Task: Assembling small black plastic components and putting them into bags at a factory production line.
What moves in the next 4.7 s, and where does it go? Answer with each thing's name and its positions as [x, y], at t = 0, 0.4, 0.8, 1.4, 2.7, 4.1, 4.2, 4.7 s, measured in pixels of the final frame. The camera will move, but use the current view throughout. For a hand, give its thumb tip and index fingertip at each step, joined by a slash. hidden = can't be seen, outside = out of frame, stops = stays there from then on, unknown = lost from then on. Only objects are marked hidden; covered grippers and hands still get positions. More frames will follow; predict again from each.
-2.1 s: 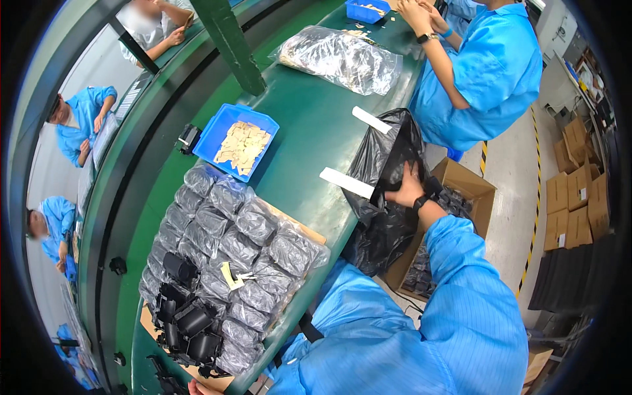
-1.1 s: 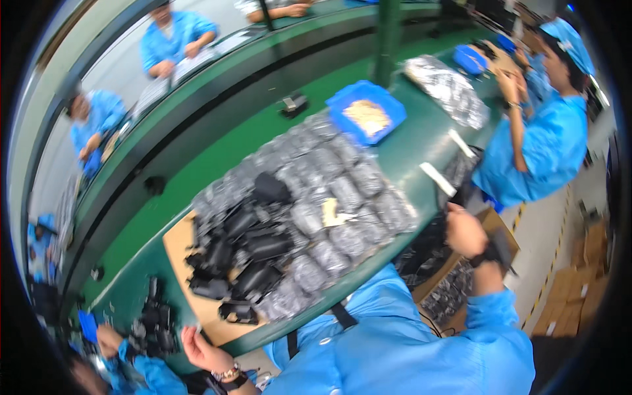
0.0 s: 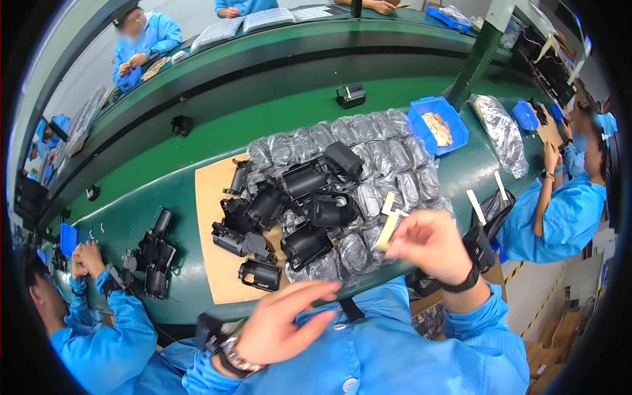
black plastic housing: [260, 274] [260, 274] [260, 274] [260, 274] [243, 283] [271, 276] stops
flexible adhesive antenna strip with wire: [387, 232] [361, 280] [365, 273] [319, 287] [308, 304] [287, 292] stops
left hand: [326, 313]/[330, 286] [354, 291]/[356, 285] [350, 291]/[351, 286] [307, 294]/[312, 286] [238, 291]/[241, 279] [280, 308]/[254, 258] stops
right hand: [392, 248]/[397, 242] [367, 287]/[375, 264] [401, 249]/[393, 248] [398, 232]/[396, 226] [304, 306]/[299, 304] [290, 295]/[292, 299] stops

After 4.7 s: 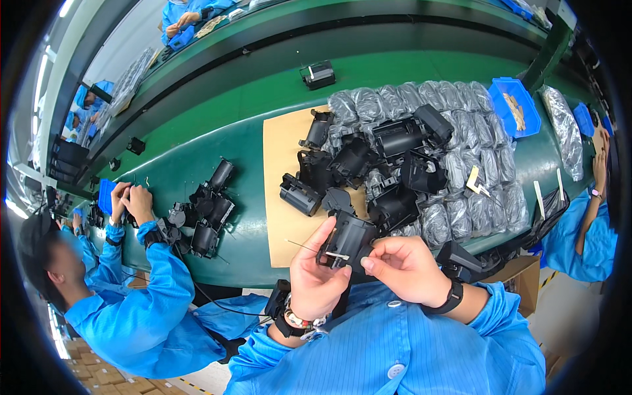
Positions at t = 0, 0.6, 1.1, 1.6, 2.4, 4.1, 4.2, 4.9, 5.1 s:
black plastic housing: [348, 240] [348, 241] [349, 245] [352, 248] [353, 249] [381, 253] [381, 254] [377, 236] [384, 236]
flexible adhesive antenna strip with wire: [360, 258] [360, 259] [360, 262] [363, 264] [364, 263] [387, 269] [388, 270] [392, 260] [394, 256]
left hand: [350, 271]/[331, 218] [350, 274]/[331, 219] [350, 276]/[333, 221] [351, 279]/[334, 223] [350, 281]/[338, 224] [360, 276]/[364, 220] [358, 273]/[364, 218] [386, 261]/[367, 204] [386, 264]/[365, 209]
right hand: [364, 263]/[364, 268] [363, 266]/[365, 270] [362, 267]/[368, 271] [378, 258]/[380, 254] [378, 255]/[379, 257] [398, 246]/[398, 220] [398, 247]/[399, 222] [404, 253]/[396, 231] [401, 266]/[406, 258]

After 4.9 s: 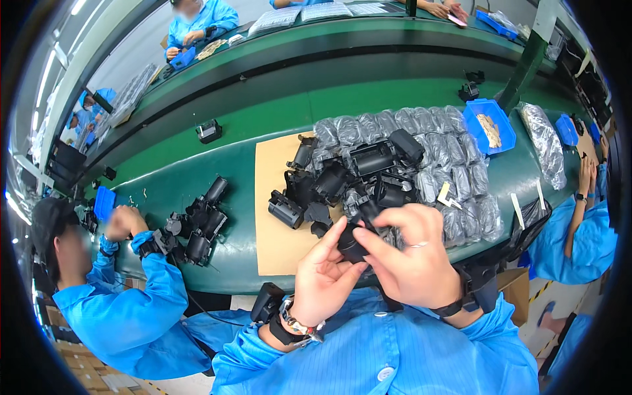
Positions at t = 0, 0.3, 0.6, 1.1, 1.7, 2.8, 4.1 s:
black plastic housing: [353, 244] [358, 244] [373, 256] [388, 244] [370, 242] [384, 248] [351, 253]
flexible adhesive antenna strip with wire: [365, 264] [367, 260] [377, 259] [393, 256] [411, 253] hidden hidden
left hand: [361, 267]/[343, 216] [361, 269]/[341, 220] [381, 270]/[394, 246] [410, 262]/[424, 239] [407, 259]/[395, 252] [373, 267]/[368, 236] [333, 275]/[320, 249]
right hand: [375, 257]/[365, 236] [373, 269]/[376, 261] [397, 271]/[405, 262] [423, 260]/[431, 253] [507, 128]/[505, 125] [388, 269]/[394, 226] [343, 270]/[342, 237]

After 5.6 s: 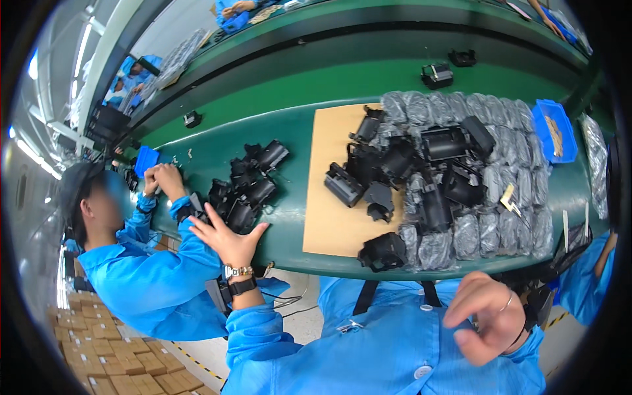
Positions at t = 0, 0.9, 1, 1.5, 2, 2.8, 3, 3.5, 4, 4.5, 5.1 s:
black plastic housing: [382, 252] [382, 252] [382, 252] [382, 252] [382, 252] [358, 251] [353, 233] [341, 218] stops
flexible adhesive antenna strip with wire: [508, 195] [508, 195] [508, 195] [508, 195] [508, 195] [508, 195] [504, 195] [515, 195] [468, 245] [481, 248] [458, 242]
cluster of black plastic housings: [245, 186] [249, 162] [246, 162] [244, 154] [240, 153] [241, 158] stops
yellow backing paper strip: hidden hidden hidden hidden hidden hidden hidden hidden hidden [484, 248] [561, 137]
left hand: [262, 226]/[206, 204] [245, 190]/[225, 161] [227, 192]/[202, 178] [289, 169]/[257, 132] [263, 154]/[255, 142] [357, 273]/[353, 252] [341, 246]/[339, 240] [305, 226]/[299, 208] [446, 256]/[456, 243] [472, 250]/[476, 243] [442, 253]/[452, 242]
right hand: [457, 336]/[495, 316] [484, 270]/[500, 231] [486, 270]/[500, 228] [466, 276]/[479, 240] [468, 277]/[477, 250] [508, 223]/[511, 213] [508, 212]/[513, 205] [514, 213]/[518, 209] [470, 262]/[473, 239] [485, 258]/[485, 247] [566, 142]/[565, 138]

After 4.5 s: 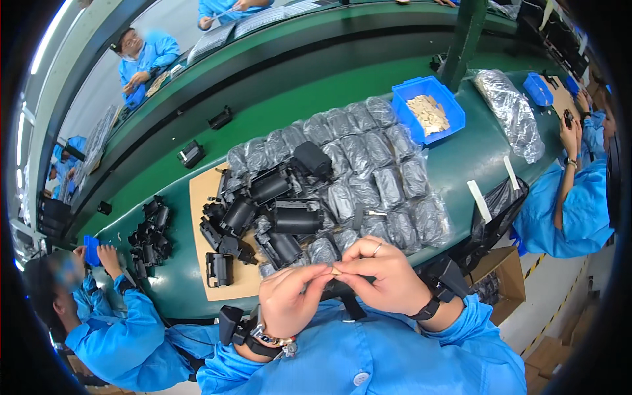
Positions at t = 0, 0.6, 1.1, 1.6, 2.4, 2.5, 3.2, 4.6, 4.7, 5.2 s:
black plastic housing: [219, 270] [219, 270] [219, 270] [219, 270] [240, 273] [243, 273] [246, 277] [241, 279] stops
flexible adhesive antenna strip with wire: [334, 270] [306, 270] [273, 279] [257, 296] [246, 292] [247, 292] [250, 295] stops
yellow backing paper strip: [337, 270] [436, 111] hidden hidden hidden hidden hidden hidden hidden hidden
left hand: [326, 274]/[322, 268] [296, 283]/[296, 273] [283, 297]/[275, 297] [232, 286]/[201, 269] [244, 301]/[220, 266] [247, 300]/[221, 266] [250, 304]/[228, 271] [245, 303]/[220, 274] [246, 305]/[221, 274] [249, 306]/[225, 273]
right hand: [343, 278]/[337, 268] [443, 114]/[442, 109] [284, 293]/[282, 294] [270, 302]/[268, 301] [253, 297]/[258, 300] [253, 298]/[258, 299] [255, 300]/[262, 303] [256, 298]/[265, 298] [255, 291]/[263, 290] [252, 282]/[255, 267]

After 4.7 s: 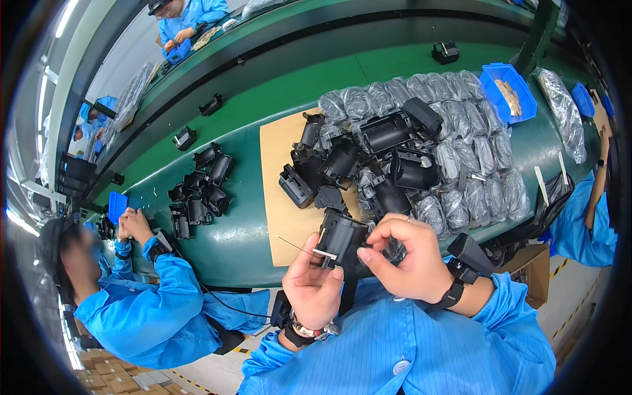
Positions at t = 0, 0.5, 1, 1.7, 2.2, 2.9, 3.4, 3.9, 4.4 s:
black plastic housing: [341, 239] [346, 242] [351, 245] [399, 238] [432, 231] [436, 236] [431, 237] [415, 223] [392, 243]
flexible adhesive antenna strip with wire: [351, 257] [354, 259] [349, 258] [404, 255] [422, 251] [444, 246] [434, 258] hidden hidden
small backing paper scrap: hidden hidden hidden hidden hidden [447, 245] [522, 96] hidden hidden
left hand: [338, 270]/[310, 232] [342, 271]/[315, 231] [345, 269]/[311, 218] [397, 261]/[395, 220] [426, 256]/[439, 227] [438, 253]/[444, 222] [432, 261]/[431, 239] [392, 238]/[382, 224] [377, 267]/[371, 232]
right hand: [363, 252]/[371, 251] [367, 239]/[374, 221] [365, 255]/[376, 230] [410, 265]/[417, 253] [442, 254]/[448, 248] [450, 248]/[458, 242] [525, 108]/[524, 104] [432, 254]/[437, 190] [393, 266]/[388, 218]

